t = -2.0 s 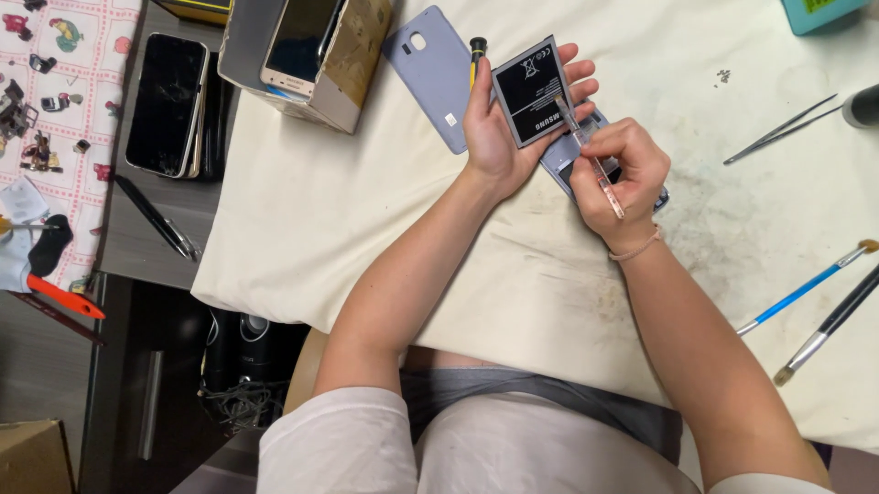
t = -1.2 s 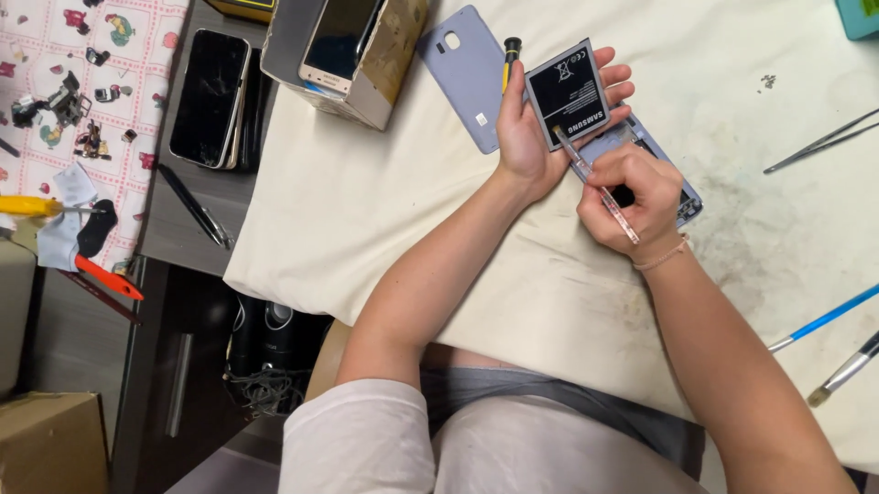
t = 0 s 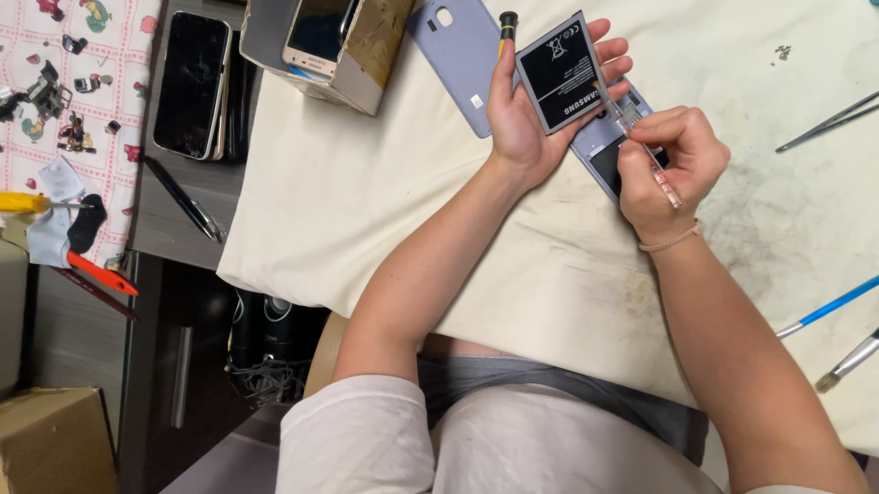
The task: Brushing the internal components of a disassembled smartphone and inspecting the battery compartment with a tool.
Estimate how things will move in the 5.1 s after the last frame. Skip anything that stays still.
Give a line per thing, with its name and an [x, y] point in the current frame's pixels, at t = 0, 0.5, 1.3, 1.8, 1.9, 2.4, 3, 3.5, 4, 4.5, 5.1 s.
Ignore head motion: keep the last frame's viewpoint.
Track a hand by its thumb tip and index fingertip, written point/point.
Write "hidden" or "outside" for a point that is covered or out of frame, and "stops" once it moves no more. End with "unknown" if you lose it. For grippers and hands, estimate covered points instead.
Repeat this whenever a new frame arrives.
black Samsung phone battery: [560, 73] [559, 71] [560, 73] [559, 73] [559, 73] [557, 74] [555, 73] [564, 71] [558, 95] [566, 104] [565, 98]
small brush with clear pink handle: [637, 141] [641, 144] [607, 164] [611, 165] [613, 168] [625, 158] [638, 154] [631, 170] [634, 152] [614, 133] [593, 145]
left hand: [507, 39]/[604, 26] [505, 38]/[600, 24] [506, 41]/[601, 25] [505, 42]/[600, 26] [505, 42]/[600, 26] [504, 42]/[595, 26] [502, 41]/[593, 28] [510, 38]/[605, 23] [580, 58]/[545, 85] [529, 50]/[607, 41] [522, 46]/[609, 33]
right hand: [638, 144]/[641, 143] [638, 142]/[642, 143] [605, 164]/[608, 163] [603, 157]/[615, 163] [604, 160]/[614, 164] [621, 154]/[635, 157] [634, 148]/[643, 153] [621, 157]/[626, 158] [616, 152]/[631, 115] [614, 144]/[613, 133] [591, 170]/[594, 146]

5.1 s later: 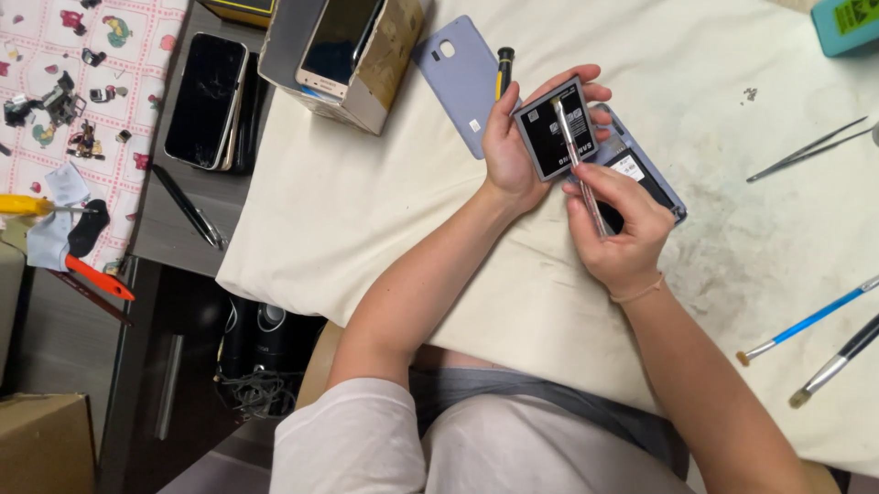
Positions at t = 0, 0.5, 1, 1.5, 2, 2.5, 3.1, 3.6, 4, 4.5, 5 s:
small brush with clear pink handle: [581, 170] [611, 153] [584, 169] [577, 177] [590, 173] [622, 158] [606, 170] [582, 183] [591, 177] [614, 171] [623, 169]
left hand: [518, 81]/[595, 73] [533, 99]/[600, 80] stops
right hand: [578, 193]/[582, 171] [617, 175]/[611, 153] [593, 186]/[583, 166] [590, 191]/[576, 173] [601, 189]/[592, 168] [632, 175]/[625, 156] [616, 186]/[607, 168] [596, 196]/[585, 182] [606, 191]/[595, 175] [625, 182]/[615, 172] [636, 182]/[625, 172]

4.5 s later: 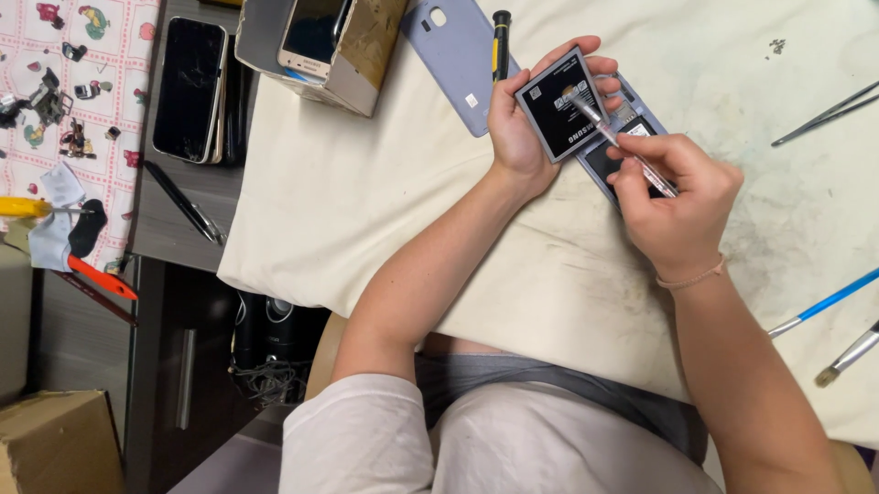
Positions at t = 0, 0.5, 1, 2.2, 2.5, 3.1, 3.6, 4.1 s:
small brush with clear pink handle: [622, 144] [632, 141] [597, 164] [638, 144] [644, 141] [663, 126] [680, 114] [647, 152]
right hand: [635, 155]/[623, 145] [647, 155]/[635, 145] [614, 178]/[601, 168] [656, 159]/[645, 152] [662, 157]/[651, 151] [790, 132]/[800, 123] [673, 134]/[689, 139] [649, 163]/[667, 165]

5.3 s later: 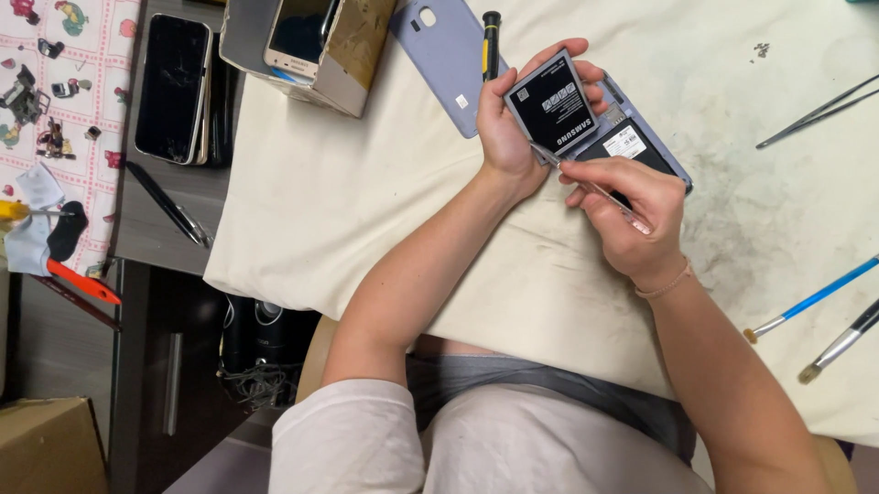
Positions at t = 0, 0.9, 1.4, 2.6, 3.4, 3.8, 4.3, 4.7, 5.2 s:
small brush with clear pink handle: [591, 188] [631, 156] [650, 159] [617, 178] [651, 161] [628, 171] [605, 192] [618, 181] [647, 165]
right hand: [593, 187]/[566, 168] [637, 167]/[610, 143] [657, 168]/[629, 142] [622, 183]/[596, 158] [660, 166]/[632, 143] [636, 177]/[610, 158] [607, 197]/[582, 180] [627, 187]/[601, 169] [655, 166]/[630, 151]

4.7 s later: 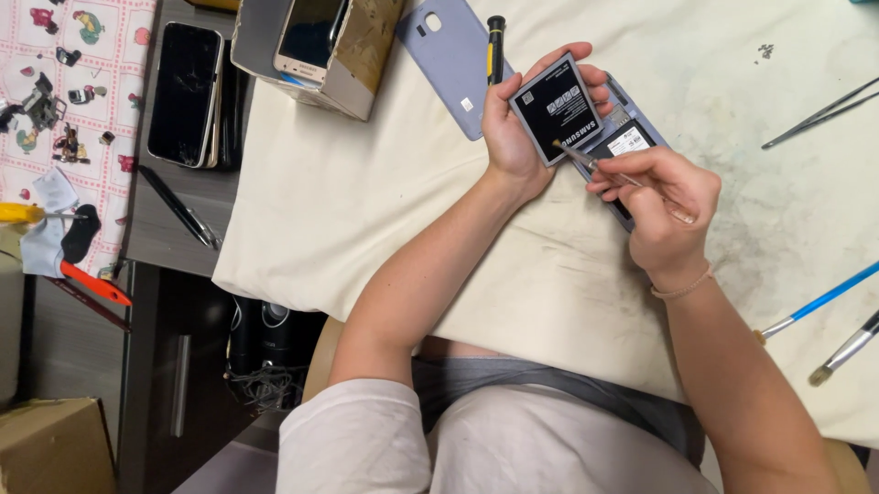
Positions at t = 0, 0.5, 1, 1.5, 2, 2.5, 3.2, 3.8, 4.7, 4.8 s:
black Samsung phone battery: [555, 108] [556, 111] [554, 107] [556, 108] [555, 110] [555, 110] [555, 110] [553, 111] [572, 151] [573, 150]
small brush with clear pink handle: [622, 181] [651, 165] [653, 166] [616, 186] [620, 188] [654, 167] [656, 174] [613, 201] [668, 213] [663, 213]
left hand: [521, 74]/[586, 51] [521, 75]/[585, 52] [520, 75]/[583, 51] [520, 75]/[583, 52] [521, 74]/[584, 51] [520, 77]/[584, 51] [520, 78]/[583, 52] [518, 78]/[583, 50] [555, 94]/[566, 110] [556, 95]/[565, 109]
right hand: [631, 187]/[605, 170] [659, 166]/[634, 151] [659, 174]/[634, 157] [622, 187]/[601, 177] [628, 188]/[609, 177] [666, 169]/[647, 161] [669, 181]/[657, 176] [621, 203]/[613, 202] [665, 189]/[684, 211] [661, 190]/[681, 214]

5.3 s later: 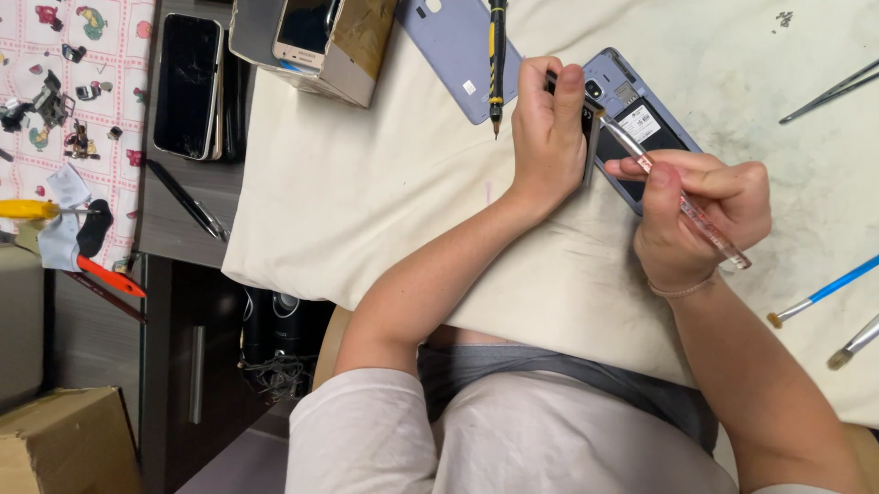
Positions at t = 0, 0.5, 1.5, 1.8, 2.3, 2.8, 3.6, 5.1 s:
black Samsung phone battery: [580, 121] [569, 112] [551, 71] [559, 78] [553, 75] [538, 72] [588, 114] [562, 97]
small brush with clear pink handle: [668, 185] [658, 193] [666, 185] [653, 179] [640, 173] [645, 171] [732, 145] [700, 176]
left hand: [570, 72]/[567, 85] [544, 58]/[552, 71] [546, 19]/[577, 46] [547, 23]/[559, 82] [541, 22]/[560, 75] [511, 12]/[538, 64] [615, 91]/[641, 73] [583, 47]/[607, 55]
right hand: [664, 160]/[689, 189] [644, 157]/[667, 191] [660, 159]/[675, 177] [649, 158]/[666, 175] [630, 151]/[654, 171] [631, 140]/[645, 159] [718, 125]/[731, 132] [674, 154]/[692, 168]

